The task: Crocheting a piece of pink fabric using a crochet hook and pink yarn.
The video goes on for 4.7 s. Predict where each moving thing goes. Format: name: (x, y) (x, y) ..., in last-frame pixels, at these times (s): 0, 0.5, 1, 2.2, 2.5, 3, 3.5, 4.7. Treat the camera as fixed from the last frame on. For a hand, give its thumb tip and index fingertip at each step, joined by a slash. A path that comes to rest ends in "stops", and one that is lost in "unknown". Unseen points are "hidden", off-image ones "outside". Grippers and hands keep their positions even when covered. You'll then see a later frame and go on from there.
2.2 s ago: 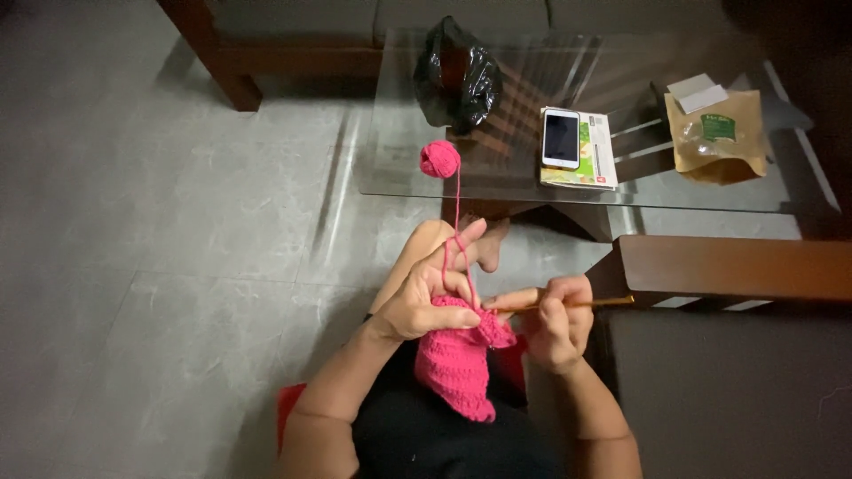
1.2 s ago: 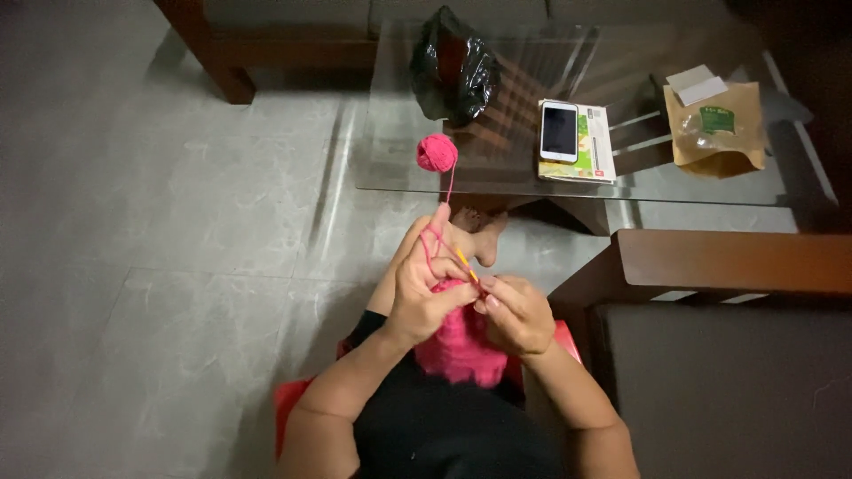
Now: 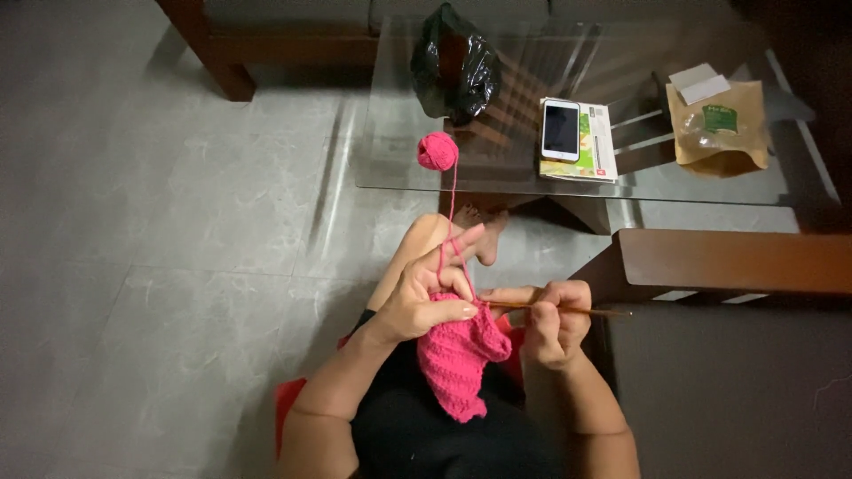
gold crochet hook: (552, 309) (552, 293) (548, 283) (549, 279) (541, 281) (549, 270) (506, 256) (516, 246)
pink crocheted fabric: (457, 355) (454, 360) (460, 354) (456, 353) (455, 356) (473, 334) (471, 315) (468, 310)
left hand: (477, 314)/(477, 230) (475, 320)/(492, 256) (473, 313)/(485, 248) (475, 320)/(499, 286) (473, 323)/(490, 301) (483, 291)/(483, 258) (475, 277)/(448, 213) (467, 277)/(461, 241)
right hand: (549, 300)/(539, 321) (536, 285)/(539, 298) (541, 277)/(540, 290) (538, 278)/(540, 283) (530, 278)/(531, 279) (541, 262)/(542, 268) (509, 250)/(514, 252) (512, 240)/(516, 243)

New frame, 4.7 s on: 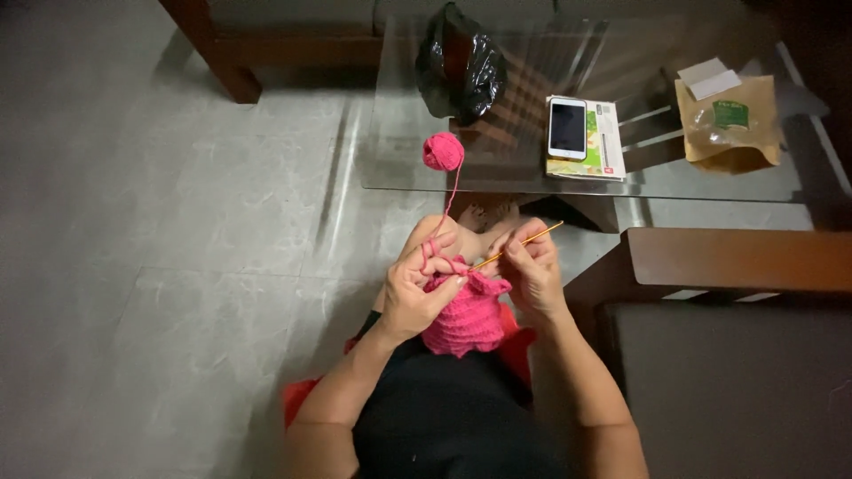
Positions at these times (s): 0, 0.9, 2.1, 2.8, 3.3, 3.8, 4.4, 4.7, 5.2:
gold crochet hook: (515, 246) (510, 253) (475, 277) (489, 275) (497, 286) (494, 285) (469, 283) (493, 275) (488, 288)
pink crocheted fabric: (466, 311) (462, 311) (423, 321) (429, 325) (428, 327) (431, 328) (439, 323) (444, 321) (433, 317)
left hand: (465, 278)/(459, 242) (467, 280)/(460, 263) (431, 280)/(423, 252) (430, 289)/(432, 257) (429, 289)/(432, 265) (445, 292)/(445, 281) (436, 279)/(376, 231) (438, 275)/(382, 222) (392, 252)/(358, 219)
right hand: (511, 240)/(516, 243) (497, 246)/(509, 253) (469, 275)/(477, 279) (480, 273)/(490, 274) (474, 283)/(490, 281) (467, 283)/(482, 284) (454, 283)/(466, 282) (468, 267)/(476, 268) (459, 285)/(464, 286)

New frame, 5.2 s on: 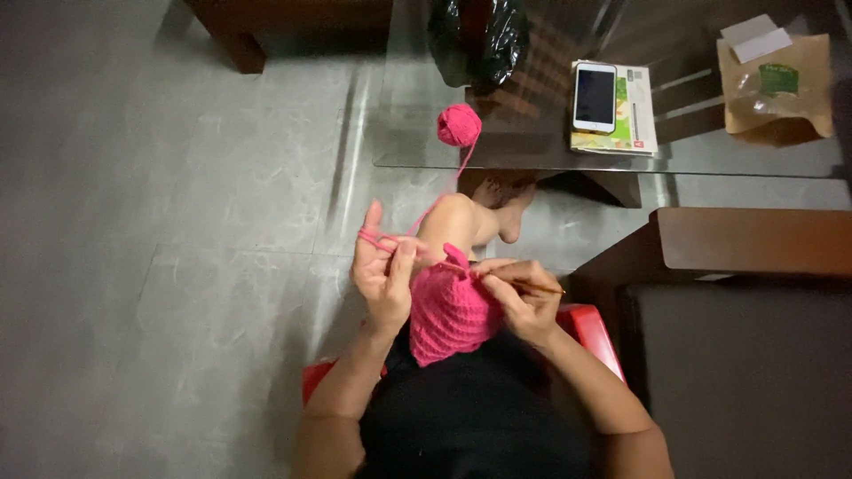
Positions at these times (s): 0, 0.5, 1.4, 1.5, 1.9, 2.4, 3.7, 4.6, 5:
gold crochet hook: (509, 279) (533, 270) (536, 262) (541, 262) (550, 269) (550, 267) (522, 288) (530, 296) (561, 298)
pink crocheted fabric: (450, 310) (475, 313) (489, 311) (495, 315) (489, 308) (496, 323) (482, 327) (495, 338) (491, 338)
left hand: (406, 241)/(369, 205) (442, 258)/(408, 215) (446, 248)/(486, 245) (466, 272)/(481, 244) (445, 249)/(449, 260) (454, 237)/(432, 258) (497, 289)/(474, 221) (500, 286)/(484, 216) (492, 294)/(485, 243)
right hand: (477, 276)/(483, 277) (506, 263)/(517, 260) (526, 252)/(533, 258) (530, 248)/(536, 258) (532, 258)/(542, 263) (549, 255)/(552, 260) (500, 287)/(512, 287) (509, 295)/(508, 292) (546, 282)/(541, 308)

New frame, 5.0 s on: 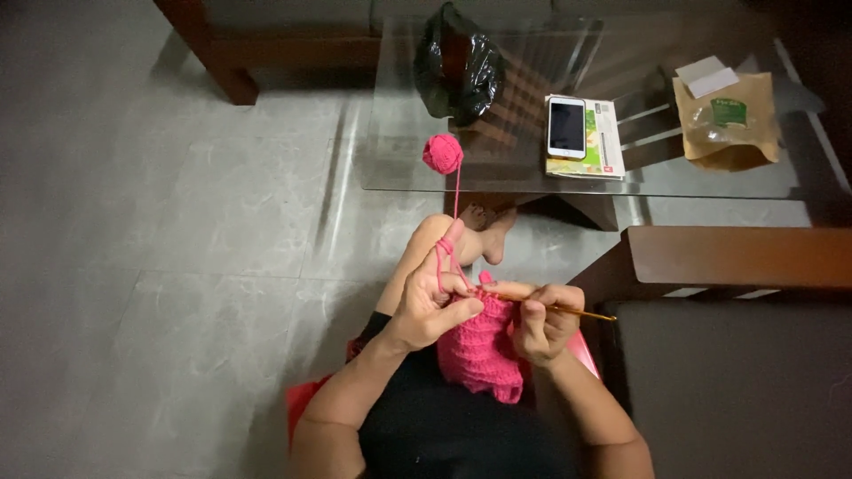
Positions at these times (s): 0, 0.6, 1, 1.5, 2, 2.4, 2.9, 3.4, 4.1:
gold crochet hook: (543, 305) (549, 312) (552, 318) (550, 329) (554, 318) (548, 304) (514, 282) (511, 281) (524, 304)
pink crocheted fabric: (479, 346) (469, 341) (469, 345) (463, 344) (462, 349) (457, 353) (480, 310) (502, 332) (501, 348)
left hand: (480, 305)/(472, 257) (479, 326)/(472, 269) (477, 317)/(469, 238) (476, 318)/(467, 241) (479, 329)/(484, 253) (465, 333)/(496, 283) (483, 290)/(471, 254) (381, 271)/(383, 297) (418, 332)/(425, 331)
right hand: (529, 290)/(525, 316) (540, 306)/(536, 327) (540, 312)/(537, 326) (533, 321)/(531, 330) (536, 311)/(536, 324) (531, 304)/(538, 318) (498, 281)/(505, 286) (503, 271)/(507, 274) (519, 292)/(520, 295)

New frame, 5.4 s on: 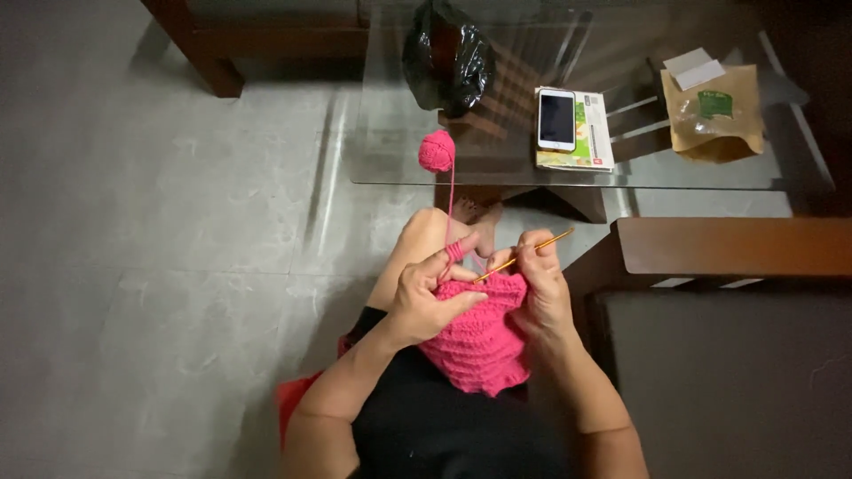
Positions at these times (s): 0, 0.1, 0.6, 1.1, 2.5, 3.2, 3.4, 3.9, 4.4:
gold crochet hook: (524, 255) (526, 257) (533, 268) (539, 294) (537, 267) (504, 298) (490, 299) (531, 295) (543, 293)
pink crocheted fabric: (475, 335) (474, 335) (464, 338) (466, 337) (467, 337) (459, 338) (457, 339) (456, 342) (460, 345)
left hand: (486, 301)/(477, 239) (484, 303)/(479, 244) (479, 305)/(484, 246) (476, 293)/(484, 249) (474, 288)/(474, 253) (473, 286)/(435, 212) (474, 286)/(431, 214) (471, 300)/(447, 213) (465, 303)/(461, 221)
right hand: (525, 243)/(524, 247) (523, 245)/(524, 249) (526, 260)/(531, 268) (516, 280)/(522, 307) (528, 256)/(532, 269) (473, 292)/(483, 294) (488, 296)/(488, 295) (521, 287)/(520, 308) (530, 281)/(532, 304)

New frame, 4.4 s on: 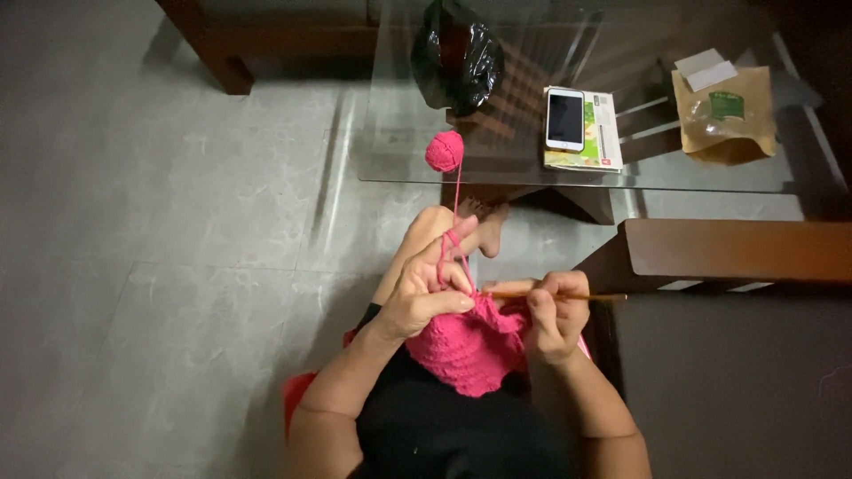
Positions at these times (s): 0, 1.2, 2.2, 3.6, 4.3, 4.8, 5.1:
gold crochet hook: (552, 295) (497, 300) (558, 308) (521, 279) (503, 308) (547, 309) (559, 311)
pink crocheted fabric: (467, 346) (473, 346) (474, 344) (466, 337) (478, 338) (481, 329) (483, 330)
left hand: (473, 304)/(470, 221) (485, 286)/(471, 226) (482, 304)/(483, 255) (471, 325)/(458, 223) (492, 298)/(477, 226) (487, 294)/(471, 226) (487, 298)/(481, 242)
right hand: (539, 283)/(541, 306) (491, 297)/(490, 293) (539, 292)/(531, 319) (516, 272)/(525, 278) (490, 311)/(497, 300) (536, 303)/(528, 312) (550, 305)/(539, 320)

